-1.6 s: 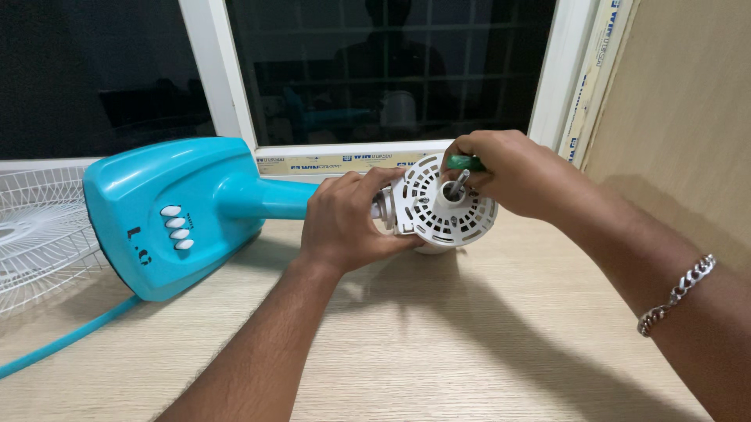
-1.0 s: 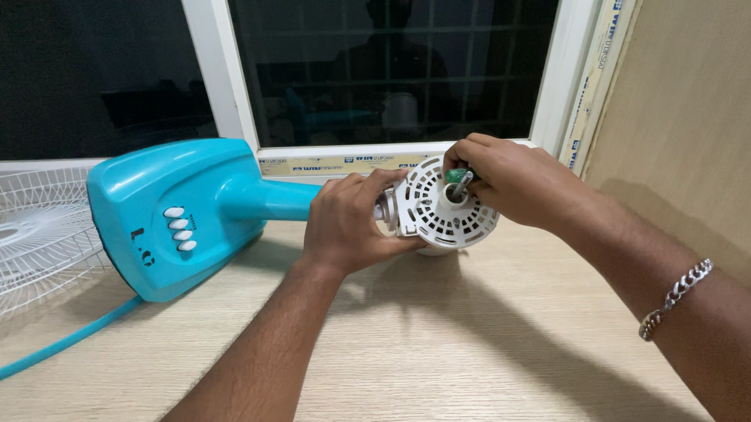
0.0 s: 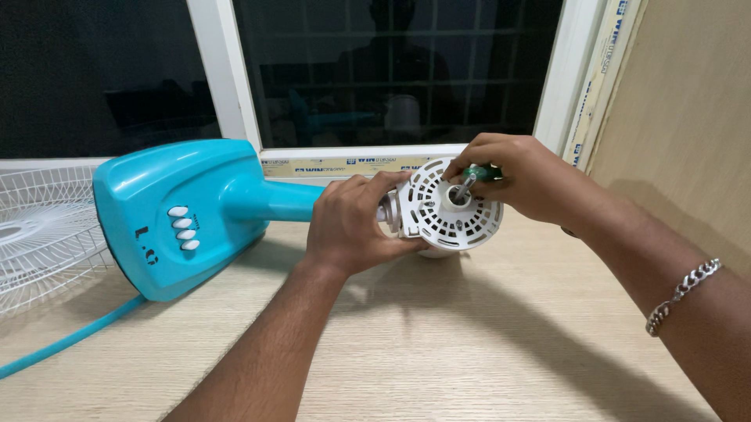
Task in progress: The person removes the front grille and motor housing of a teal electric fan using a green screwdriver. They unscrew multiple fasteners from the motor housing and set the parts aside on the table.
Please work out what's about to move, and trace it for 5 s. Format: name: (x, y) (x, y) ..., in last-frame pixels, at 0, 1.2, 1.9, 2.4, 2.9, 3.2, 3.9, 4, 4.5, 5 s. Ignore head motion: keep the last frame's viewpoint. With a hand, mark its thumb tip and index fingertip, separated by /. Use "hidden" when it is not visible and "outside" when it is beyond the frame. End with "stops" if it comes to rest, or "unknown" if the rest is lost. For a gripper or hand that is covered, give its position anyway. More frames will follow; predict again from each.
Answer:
green screwdriver: (481, 173) (465, 176) (542, 132) (590, 213) (590, 239) (600, 206) (531, 109) (521, 113) (535, 151) (530, 156)
small metal screw: hidden hidden (498, 135) (530, 184) (560, 230) (577, 257) stops
right hand: (465, 194)/(445, 175) (469, 198)/(451, 169) (514, 140)/(515, 136) (561, 232)/(559, 225) (576, 257)/(570, 256) (582, 215)/(576, 213) (522, 116)/(514, 115) (518, 116)/(511, 109) (526, 153)/(531, 150) (513, 163)/(526, 158)

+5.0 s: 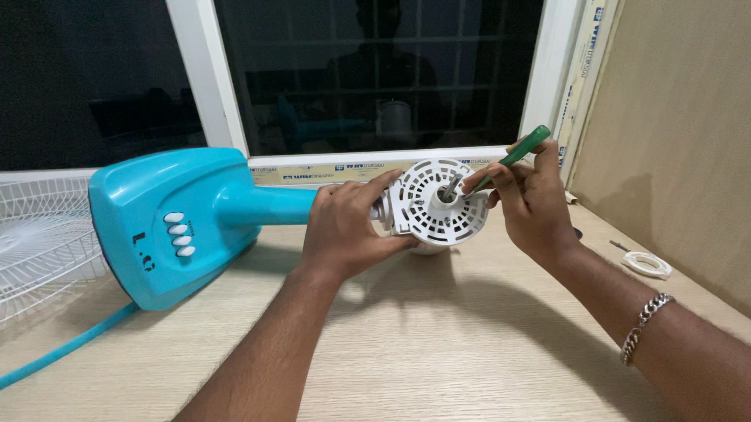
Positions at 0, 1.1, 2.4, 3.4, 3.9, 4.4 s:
green screwdriver: (512, 157) (491, 155) (478, 157) (476, 158) (487, 155) (481, 163)
right hand: (496, 164)/(508, 159) (477, 165)/(501, 114) (477, 143)/(479, 121) (478, 147)/(475, 123) (494, 134)/(495, 107) (479, 150)/(477, 121)

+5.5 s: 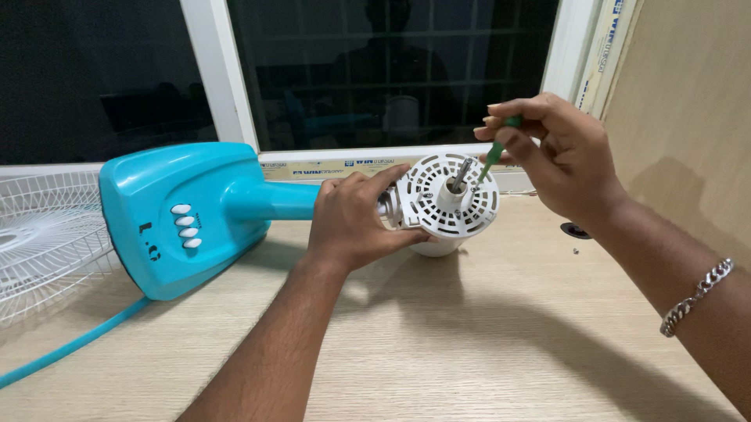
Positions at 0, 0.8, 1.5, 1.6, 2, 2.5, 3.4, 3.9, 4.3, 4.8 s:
green screwdriver: (496, 150) (495, 156) (494, 150) (493, 147) (495, 147) (495, 143) (493, 147) (496, 143) (501, 143) (489, 164)
right hand: (506, 131)/(495, 112) (499, 134)/(492, 115) (501, 130)/(497, 104) (503, 130)/(499, 110) (501, 124)/(499, 104) (507, 122)/(499, 101) (491, 136)/(494, 109) (503, 133)/(502, 101) (508, 130)/(504, 100) (501, 142)/(487, 129)

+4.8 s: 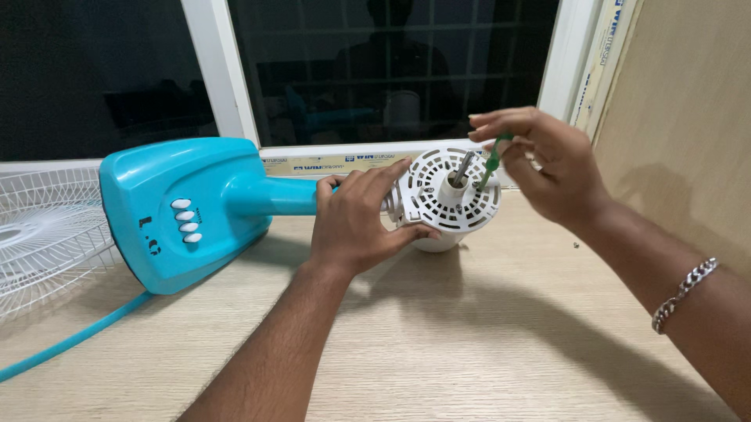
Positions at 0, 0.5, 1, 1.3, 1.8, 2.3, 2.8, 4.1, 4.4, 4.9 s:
green screwdriver: (493, 161) (533, 107) (511, 136) (512, 134) (505, 140) (495, 146) (496, 148) (499, 141) (502, 135) (510, 145)
right hand: (505, 138)/(490, 125) (552, 85)/(542, 70) (520, 118)/(511, 93) (517, 117)/(516, 97) (509, 123)/(515, 94) (491, 130)/(496, 105) (496, 129)/(495, 103) (505, 126)/(508, 92) (497, 142)/(498, 101) (481, 186)/(488, 171)

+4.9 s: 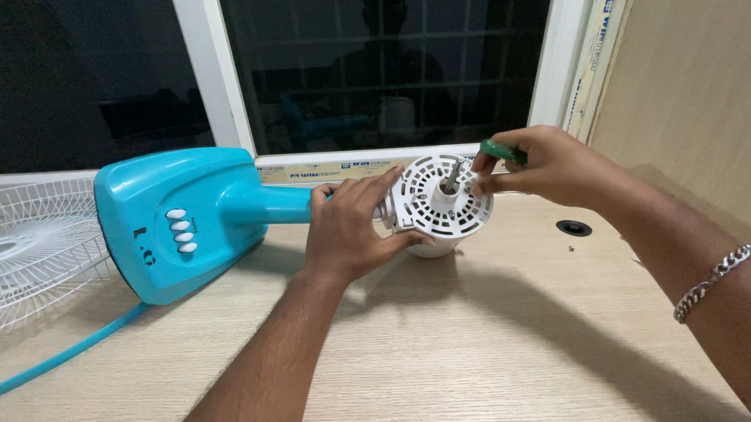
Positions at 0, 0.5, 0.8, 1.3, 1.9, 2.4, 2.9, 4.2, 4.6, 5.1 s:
green screwdriver: (502, 151) (486, 171) (484, 173) (478, 178) (547, 168) (601, 227) (582, 235) (486, 101) (444, 136) (447, 144)
small metal screw: (471, 188) hidden hidden hidden hidden hidden hidden (568, 249) hidden hidden
right hand: (475, 192)/(481, 177) (471, 196)/(475, 182) (468, 197)/(477, 183) (474, 195)/(469, 175) (525, 182)/(530, 180) (589, 246)/(599, 246) (577, 253)/(580, 250) (488, 95)/(474, 80) (447, 149)/(439, 98) (444, 155)/(453, 110)

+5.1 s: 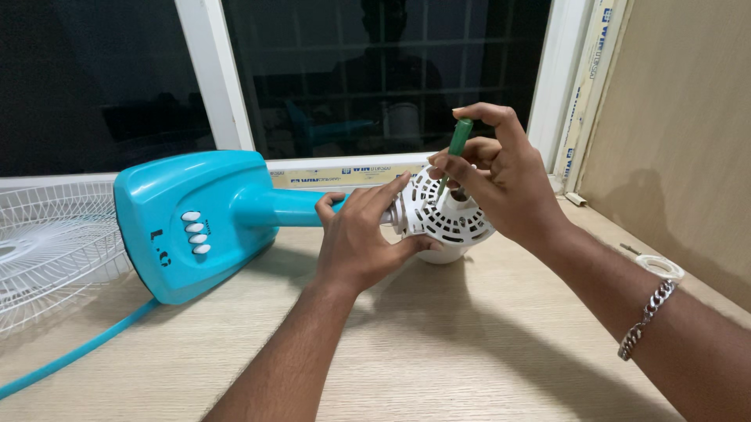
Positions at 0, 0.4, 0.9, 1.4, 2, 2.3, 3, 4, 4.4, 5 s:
green screwdriver: (454, 152) (459, 151) (457, 154) (457, 156) (444, 165) (439, 165) (440, 169) (450, 170) (449, 170) (453, 159)
right hand: (451, 163)/(461, 119) (448, 159)/(473, 117) (450, 162)/(470, 120) (452, 164)/(470, 122) (436, 156)/(447, 135) (440, 158)/(435, 135) (440, 175)/(427, 154) (443, 170)/(437, 146) (446, 167)/(433, 142) (455, 151)/(447, 112)

